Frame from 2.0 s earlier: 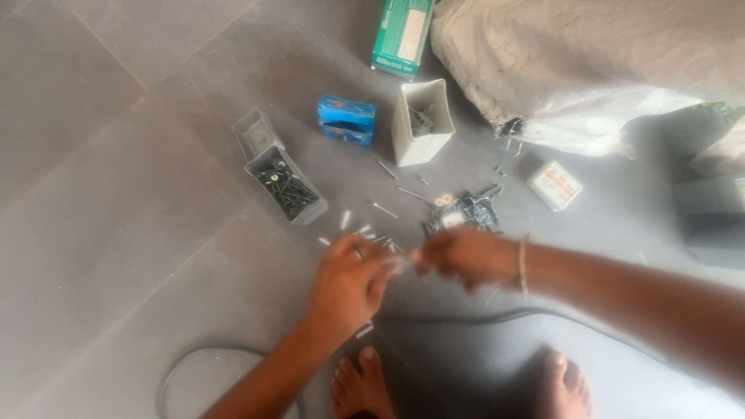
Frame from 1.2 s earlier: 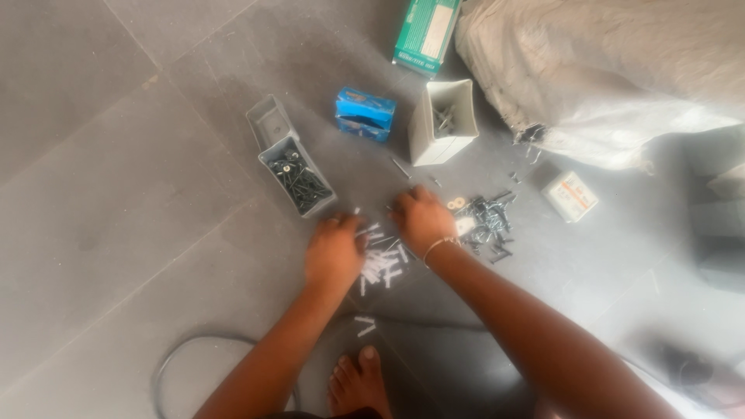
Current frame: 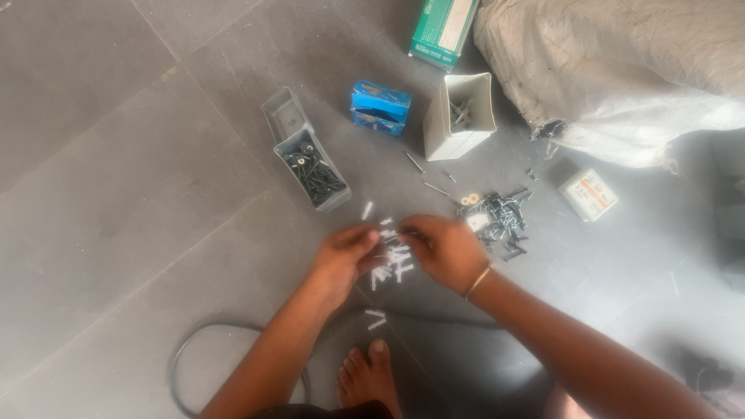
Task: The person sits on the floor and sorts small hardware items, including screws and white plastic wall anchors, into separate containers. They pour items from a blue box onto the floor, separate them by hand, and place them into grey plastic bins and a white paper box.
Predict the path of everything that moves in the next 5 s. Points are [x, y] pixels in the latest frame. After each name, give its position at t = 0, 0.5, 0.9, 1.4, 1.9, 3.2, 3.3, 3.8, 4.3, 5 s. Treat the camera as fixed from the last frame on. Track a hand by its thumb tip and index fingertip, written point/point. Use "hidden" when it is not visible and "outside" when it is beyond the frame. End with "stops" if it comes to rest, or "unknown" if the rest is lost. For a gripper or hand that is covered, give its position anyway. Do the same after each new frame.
long metal screw: [400, 235] [400, 252] [413, 283] [419, 263] [462, 109] hidden hidden hidden hidden hidden
white wall anchor: [385, 234] [392, 256] [406, 283] [409, 263] hidden hidden hidden hidden hidden hidden
long metal screw: [438, 190] [438, 190] [438, 190] [438, 190] [438, 190] [401, 240] [403, 251] [421, 279] [418, 274] [474, 91]
white wall anchor: [368, 211] [368, 211] [368, 211] [368, 211] [368, 211] [389, 245] [393, 254] [411, 280] [409, 275] [464, 93]
left hand: [373, 233]/[380, 229] [388, 263]/[392, 248] [409, 289]/[392, 301] [403, 270]/[416, 259] [365, 232]/[353, 212] [395, 251]/[397, 240] [396, 260]/[402, 249] [396, 288]/[413, 272] [393, 278]/[404, 276] [367, 248]/[366, 226]
right hand: [404, 235]/[402, 226] [402, 249]/[412, 257] [421, 263]/[421, 268] [425, 257]/[425, 264] [476, 91]/[491, 85] [406, 241]/[404, 235] [407, 247]/[409, 248] [430, 277]/[430, 290] [423, 272]/[425, 285] [489, 82]/[494, 77]

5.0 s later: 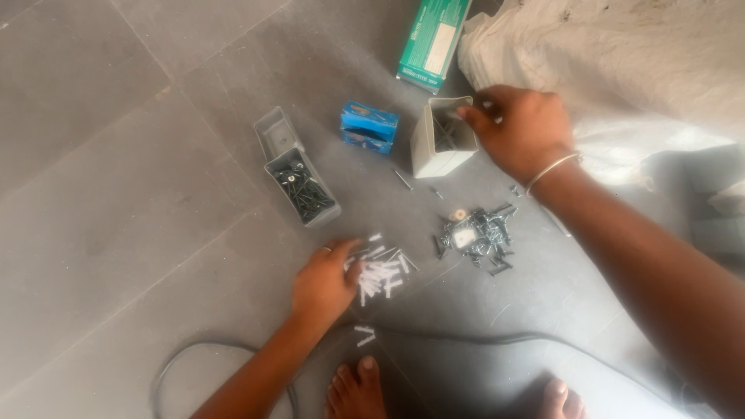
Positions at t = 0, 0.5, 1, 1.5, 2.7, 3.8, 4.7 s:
long metal screw: hidden hidden [397, 229] [383, 254] [390, 275] [393, 263] hidden
white wall anchor: hidden hidden [333, 263] [349, 261] [380, 276] [383, 267] hidden
left hand: [357, 264]/[356, 242] [354, 264]/[348, 257] [332, 272]/[334, 252] [347, 271]/[348, 257] [358, 291]/[384, 274] [367, 281]/[388, 263] [364, 275]/[352, 255]
right hand: [473, 103]/[478, 99] [375, 262]/[370, 246] [408, 234]/[400, 227] [386, 260]/[380, 249] [396, 277]/[395, 276] [405, 261]/[392, 281] [426, 154]/[478, 97]

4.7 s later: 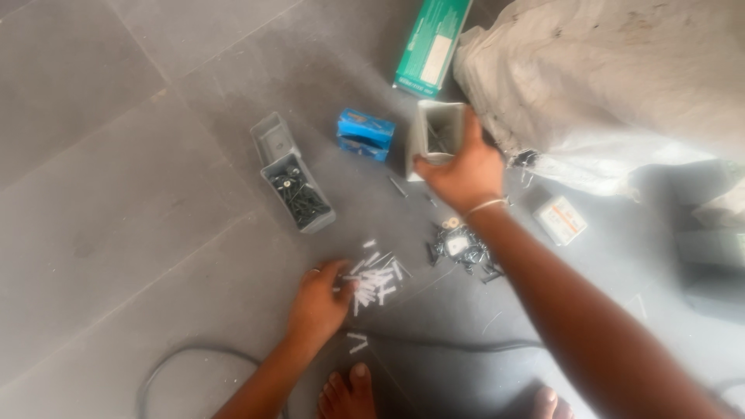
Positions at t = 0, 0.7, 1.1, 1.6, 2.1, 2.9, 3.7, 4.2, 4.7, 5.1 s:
long metal screw: [398, 186] [398, 186] [399, 208] [384, 261] [388, 257] [382, 281] [391, 307] [395, 297] [443, 125] hidden
white wall anchor: hidden hidden hidden hidden [346, 247] [373, 279] [384, 308] [387, 299] hidden hidden
left hand: [357, 280]/[345, 260] [349, 279]/[340, 259] [350, 263]/[342, 260] [345, 275]/[342, 264] [341, 253]/[339, 243] [363, 288]/[371, 276] [385, 307]/[389, 315] [378, 306]/[392, 289] [361, 272]/[352, 254] [351, 270]/[341, 252]
right hand: [420, 161]/[472, 107] [397, 208]/[402, 191] [406, 210]/[414, 207] [383, 265]/[385, 256] [389, 260]/[389, 252] [386, 273]/[388, 278] [408, 307]/[403, 300] [402, 299]/[397, 304] [458, 113]/[468, 98] [385, 261]/[369, 249]

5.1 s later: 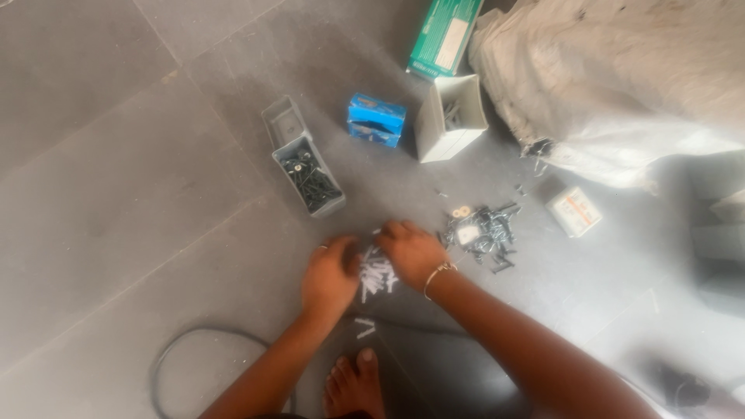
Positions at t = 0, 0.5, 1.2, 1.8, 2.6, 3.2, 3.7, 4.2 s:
long metal screw: hidden [386, 242] [382, 250] [389, 284] [405, 306] [408, 266] hidden hidden
white wall anchor: hidden [376, 245] [368, 249] [379, 289] [396, 305] [398, 266] hidden hidden
left hand: [358, 258]/[349, 240] [378, 260]/[377, 247] [353, 242]/[364, 245] [374, 295]/[377, 292] [385, 309]/[398, 297] [388, 276]/[394, 253] [362, 256]/[349, 235] [374, 267]/[372, 244]
right hand: [393, 251]/[377, 238] [383, 251]/[379, 242] [384, 254]/[378, 242] [403, 291]/[402, 280] [412, 296]/[413, 316] [425, 262]/[419, 273] [479, 125]/[472, 120] [415, 255]/[416, 247]

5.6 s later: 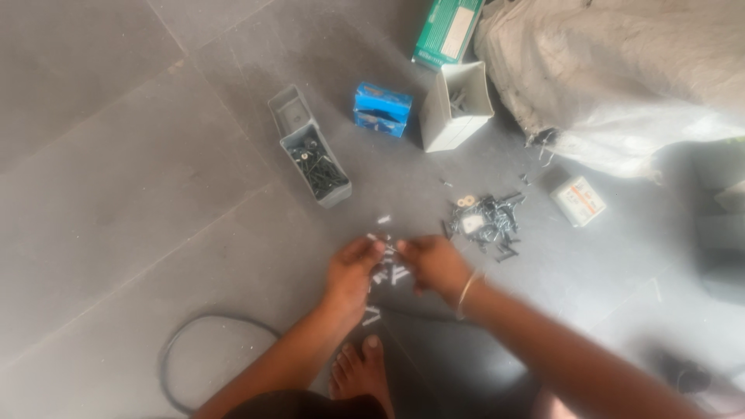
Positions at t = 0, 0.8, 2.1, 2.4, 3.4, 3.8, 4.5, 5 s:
long metal screw: [395, 247] [406, 272] hidden hidden hidden hidden hidden hidden
white wall anchor: [376, 240] [399, 273] hidden hidden hidden hidden hidden hidden
long metal screw: hidden hidden [430, 250] [431, 246] [419, 272] [442, 295] [470, 96] hidden
white wall anchor: hidden hidden hidden [410, 254] [412, 274] [434, 296] [457, 93] hidden
left hand: [380, 244]/[383, 242] [395, 280]/[398, 280] [422, 267]/[408, 255] [416, 255]/[407, 243] [410, 279]/[412, 276] [429, 304]/[428, 302] [350, 280]/[333, 256] [385, 323]/[379, 310]
right hand: [402, 242]/[403, 251] [413, 272]/[421, 271] [440, 258]/[441, 247] [445, 248]/[438, 243] [437, 272]/[426, 265] [452, 303]/[451, 297] [486, 94]/[494, 92] [410, 294]/[366, 244]

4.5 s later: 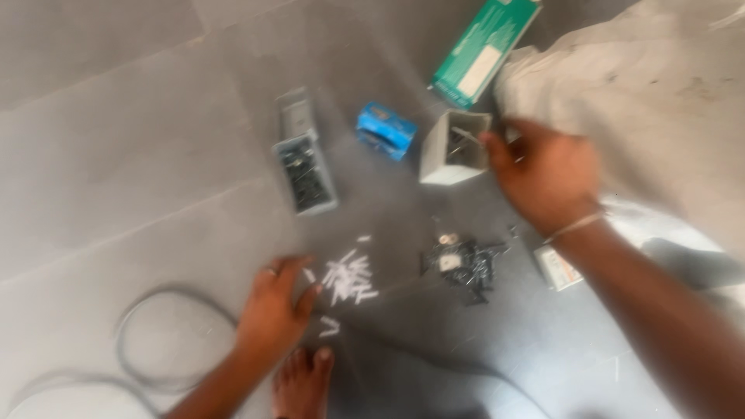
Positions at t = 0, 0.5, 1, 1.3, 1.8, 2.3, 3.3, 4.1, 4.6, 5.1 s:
bunch of white wall anchors: [348, 278] [353, 276] [363, 270] [370, 266] [383, 259] [286, 335] [268, 387] [289, 344] [357, 264] [362, 257]
left hand: [319, 286]/[309, 258] [349, 329]/[347, 315] [326, 315]/[321, 305] [350, 329]/[350, 304] [350, 291]/[346, 286] [275, 301]/[318, 283] [265, 357]/[283, 348] [290, 311]/[309, 309] [352, 234]/[373, 234] [356, 224]/[367, 234]
right hand: [489, 142]/[500, 140] [378, 309]/[347, 251] [341, 288]/[335, 271] [353, 277]/[337, 261] [388, 222]/[381, 232] [291, 306]/[293, 307] [340, 273]/[336, 253] [355, 264]/[375, 255] [362, 238]/[362, 241] [679, 308]/[704, 311]

